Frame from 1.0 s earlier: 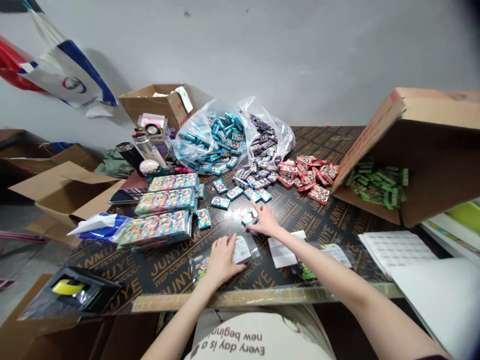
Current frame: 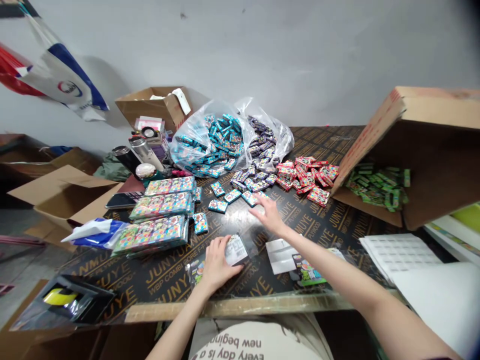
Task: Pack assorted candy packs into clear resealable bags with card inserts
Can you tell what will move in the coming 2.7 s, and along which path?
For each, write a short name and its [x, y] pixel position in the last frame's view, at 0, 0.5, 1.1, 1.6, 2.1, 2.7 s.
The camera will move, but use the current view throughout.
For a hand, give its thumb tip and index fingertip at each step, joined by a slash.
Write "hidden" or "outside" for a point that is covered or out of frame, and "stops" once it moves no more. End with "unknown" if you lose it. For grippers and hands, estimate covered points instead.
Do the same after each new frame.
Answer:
clear bag with card insert: [217, 259] [216, 245] [237, 237] [230, 243] [239, 239] [247, 237]
purple candy pack: [260, 197] [248, 208] hidden hidden hidden hidden
red candy pack: [318, 196] [318, 196] [318, 196] [306, 213] [304, 214] [295, 218]
left hand: [239, 266]/[233, 238] [235, 245]/[226, 224] [255, 240]/[251, 218] [247, 248]/[241, 225] [258, 244]/[252, 219] [265, 244]/[262, 219]
right hand: [249, 213]/[251, 197] [251, 220]/[246, 195] [276, 221]/[273, 201] [310, 218]/[303, 207] [302, 217]/[303, 203] [297, 230]/[298, 200]

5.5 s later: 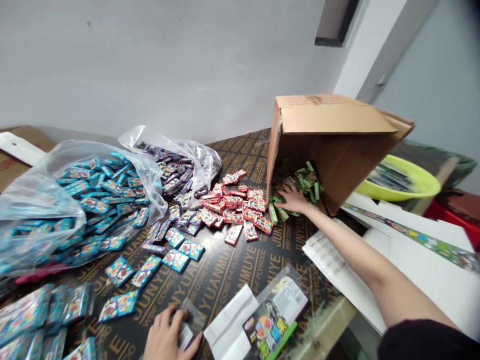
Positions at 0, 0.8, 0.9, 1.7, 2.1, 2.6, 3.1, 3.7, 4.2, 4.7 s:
clear bag with card insert: [184, 332] outside outside outside outside outside outside outside outside outside
green candy pack: hidden [290, 220] [288, 219] outside outside hidden hidden hidden hidden hidden
small white sticker sheet: [231, 324] [231, 324] [231, 324] [231, 324] [231, 324] [231, 324] [231, 324] [231, 324] [231, 324] [229, 351]
left hand: [196, 332]/[187, 317] outside/[184, 344] outside/[180, 351] outside outside outside outside outside outside outside
right hand: [277, 204]/[277, 192] [292, 225]/[290, 216] [291, 229]/[288, 220] outside outside outside/[171, 334] outside/[164, 348] outside outside [225, 320]/[227, 320]

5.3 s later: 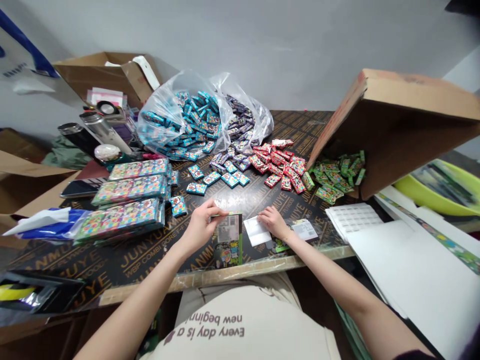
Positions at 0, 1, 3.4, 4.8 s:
clear bag with card insert: [229, 240] [227, 242] [240, 238] [236, 242]
left hand: [224, 215]/[230, 216] [227, 219]/[224, 221] [238, 218]/[239, 207] [230, 224]/[232, 222]
right hand: [259, 220]/[258, 222] [224, 212]/[226, 208] [369, 227]/[411, 224] [233, 215]/[239, 217]

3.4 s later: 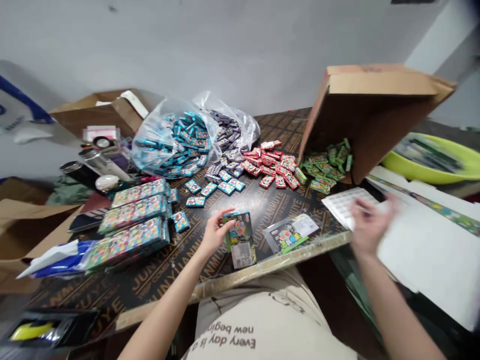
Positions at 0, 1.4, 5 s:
left hand: [235, 221]/[235, 211] [228, 228]/[230, 225] unknown
right hand: [356, 208]/[393, 199] [228, 218]/[235, 219] [259, 185]/[256, 179]

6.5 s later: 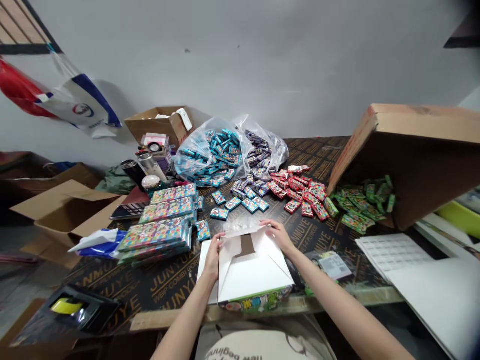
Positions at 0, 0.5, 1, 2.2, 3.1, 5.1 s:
printed display box with white lid: [251, 268] [251, 273] [296, 267] [275, 251] stops
stack of filled candy bags: [155, 238] [155, 238] [155, 238] [177, 250] [228, 270] [272, 271]
stack of filled candy bags: [167, 210] [167, 210] [167, 210] [167, 210] [167, 210] [172, 222]
left hand: [227, 239]/[226, 234] [238, 249]/[230, 234] [302, 303]/[309, 288] [155, 256]/[159, 256] [210, 307]/[201, 254] [154, 222]/[157, 232]
right hand: [264, 229]/[259, 224] [260, 252]/[254, 226] [344, 207]/[317, 194] [193, 240]/[198, 235] [226, 301]/[209, 258] [184, 207]/[187, 213]

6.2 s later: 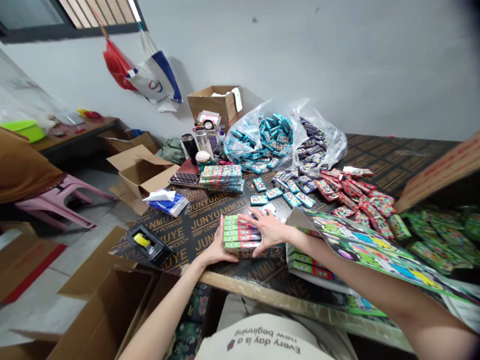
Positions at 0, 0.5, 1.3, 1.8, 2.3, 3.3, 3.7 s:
printed display box with white lid: [330, 260] [330, 260] [330, 260] [330, 260] [319, 252] [330, 252] [332, 254]
stack of filled candy bags: [247, 232] [250, 235] [342, 223] [337, 239] [347, 227] [349, 231] [337, 240]
right hand: [256, 257]/[241, 215] [254, 260]/[241, 211] [339, 240]/[335, 195] [327, 257]/[313, 214] [339, 244]/[333, 200] [340, 250]/[332, 208] [328, 253]/[314, 210]

